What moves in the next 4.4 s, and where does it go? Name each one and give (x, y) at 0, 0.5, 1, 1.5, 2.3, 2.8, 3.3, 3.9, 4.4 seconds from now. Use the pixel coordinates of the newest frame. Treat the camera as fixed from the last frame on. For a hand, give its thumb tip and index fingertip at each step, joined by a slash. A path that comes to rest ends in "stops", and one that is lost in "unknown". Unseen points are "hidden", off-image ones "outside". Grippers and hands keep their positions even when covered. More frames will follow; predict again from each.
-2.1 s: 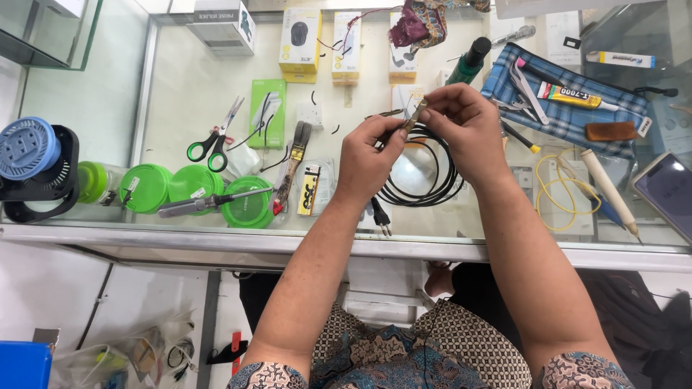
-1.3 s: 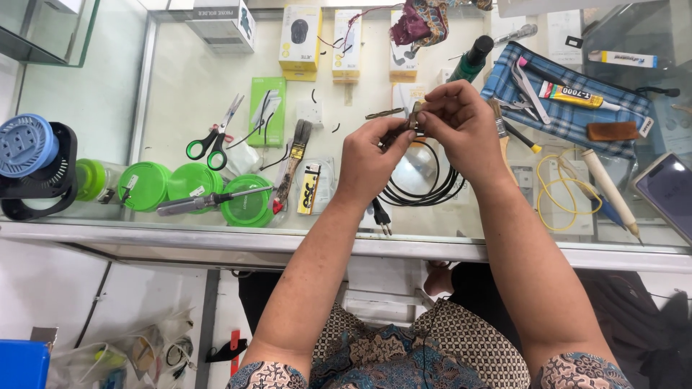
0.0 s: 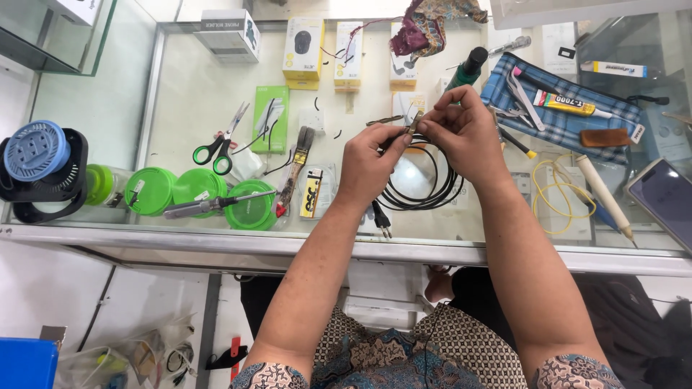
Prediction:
small gold and black circuit strip: (416, 122) (416, 122) (414, 130) (411, 145) (406, 135) (412, 134) (416, 147) (418, 145) (412, 141)
left hand: (407, 134)/(407, 128) (407, 135)/(411, 129) (406, 136)/(408, 128) (404, 141)/(406, 131) (397, 129)/(398, 125) (403, 132)/(403, 129) (404, 136)/(411, 125) (407, 136)/(407, 136) (399, 134)/(401, 141)
right hand: (418, 125)/(436, 108) (417, 126)/(423, 107) (415, 135)/(417, 121) (418, 133)/(408, 125) (411, 134)/(406, 119) (408, 132)/(407, 127) (417, 139)/(414, 138) (418, 140)/(416, 142) (411, 139)/(407, 133)

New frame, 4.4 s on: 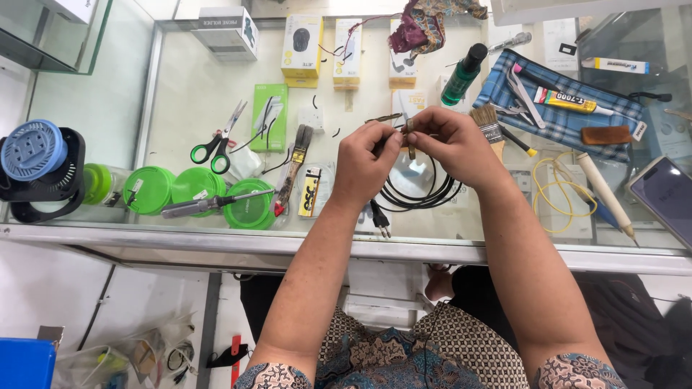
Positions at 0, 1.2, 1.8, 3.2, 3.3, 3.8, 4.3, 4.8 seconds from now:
right hand: (409, 137)/(406, 131) (415, 132)/(415, 134) (414, 139)/(410, 145) (413, 134)/(410, 139) (411, 136)/(407, 139) (410, 147)/(407, 138) (413, 141)/(410, 137) (417, 139)/(414, 142)

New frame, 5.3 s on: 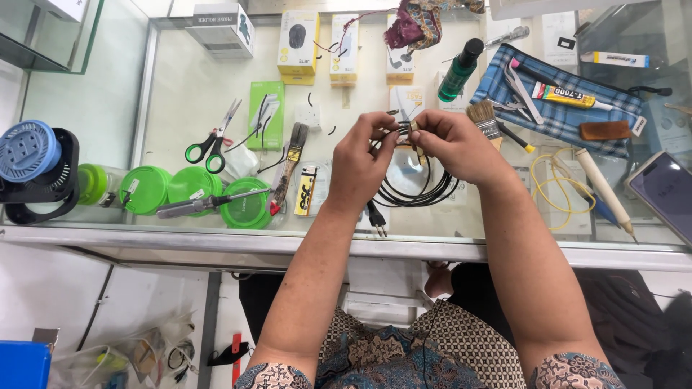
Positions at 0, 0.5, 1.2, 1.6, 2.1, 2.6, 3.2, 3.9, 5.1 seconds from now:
small gold and black circuit strip: (417, 143) (417, 139) (413, 133) (413, 132) (415, 135) (414, 131) (415, 127) (403, 133) (416, 137)
left hand: (393, 131)/(391, 124) (392, 125)/(395, 125) (387, 127)/(387, 126) (388, 139)/(387, 127) (393, 137)/(393, 135) (392, 136)/(394, 132) (377, 125)/(399, 121) (402, 140)/(401, 133) (412, 154)/(398, 119)
right hand: (412, 137)/(410, 142) (409, 130)/(408, 137) (411, 126)/(408, 123) (413, 128)/(410, 124) (412, 129)/(410, 128) (411, 125)/(411, 124) (416, 121)/(410, 119) (407, 131)/(400, 125) (417, 126)/(411, 129)

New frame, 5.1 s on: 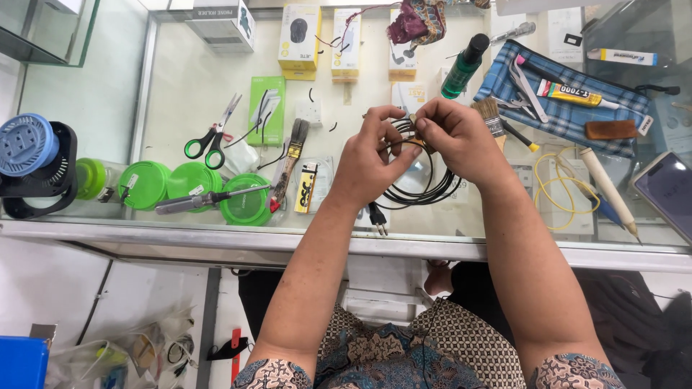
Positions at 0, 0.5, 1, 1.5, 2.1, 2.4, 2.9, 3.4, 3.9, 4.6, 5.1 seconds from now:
left hand: (415, 151)/(401, 115) (407, 139)/(402, 117) (396, 127)/(398, 125) (402, 132)/(402, 132) (397, 137)/(400, 138) (396, 138)/(399, 140) (394, 137)/(399, 138) (406, 139)/(402, 135) (403, 133)/(402, 133) (405, 137)/(405, 132) (418, 133)/(413, 113)
right hand: (420, 122)/(414, 125) (413, 122)/(411, 126) (414, 123)/(410, 124) (413, 125)/(409, 127) (414, 124)/(410, 120) (416, 129)/(409, 117) (414, 131)/(406, 117) (417, 128)/(411, 113) (417, 127)/(413, 108) (414, 129)/(431, 86) (417, 134)/(443, 81)

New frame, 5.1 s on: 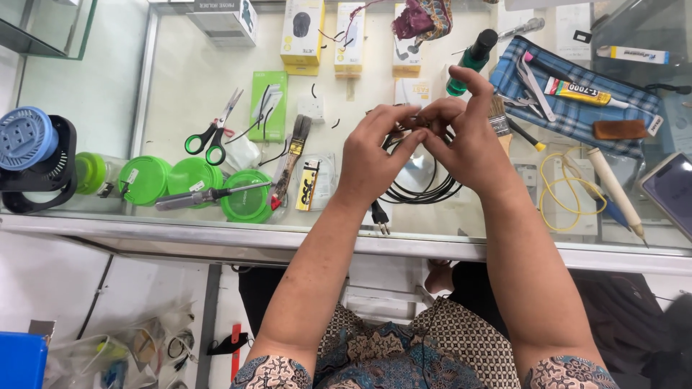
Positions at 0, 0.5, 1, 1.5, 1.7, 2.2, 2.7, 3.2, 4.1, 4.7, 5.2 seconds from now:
small gold and black circuit strip: (418, 124) (424, 128) (426, 124) (421, 131) (417, 133) (418, 137) (412, 138) (416, 137) (410, 145) (409, 143) (415, 156)
left hand: (422, 131)/(418, 111) (400, 127)/(411, 122) (411, 130)/(418, 118) (399, 127)/(403, 104) (406, 128)/(411, 119) (407, 128)/(406, 131) (400, 124)/(401, 124) (392, 127)/(395, 128) (395, 127)/(398, 126) (395, 132)/(413, 124) (406, 137)/(423, 138)
right hand: (420, 133)/(449, 78) (421, 124)/(453, 74) (425, 118)/(458, 67) (417, 125)/(448, 69) (413, 133)/(443, 72) (416, 135)/(440, 76) (416, 132)/(404, 109) (418, 129)/(410, 101) (412, 137)/(409, 130) (413, 129)/(416, 131) (419, 138)/(421, 149)

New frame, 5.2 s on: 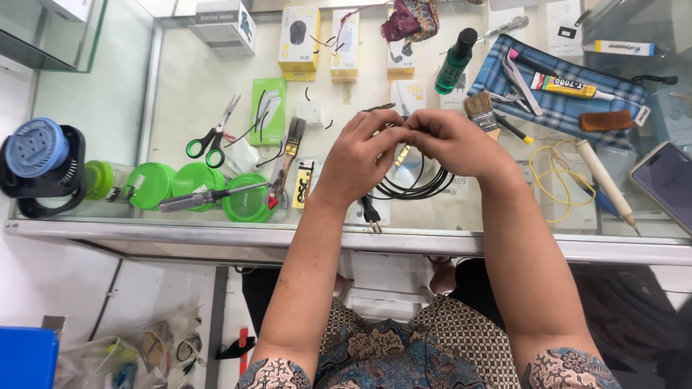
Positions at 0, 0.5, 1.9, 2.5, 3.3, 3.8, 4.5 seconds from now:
small gold and black circuit strip: (403, 152) (405, 161) (393, 108) (392, 123) (393, 107) (395, 127) (393, 123)
left hand: (393, 135)/(409, 135) (399, 147)/(400, 151) (386, 121)/(386, 124) stops
right hand: (407, 136)/(410, 146) (408, 149)/(398, 145) (400, 127)/(403, 81) (398, 127)/(394, 114) (395, 126)/(394, 109) (403, 122)/(388, 116) (399, 121)/(385, 113)

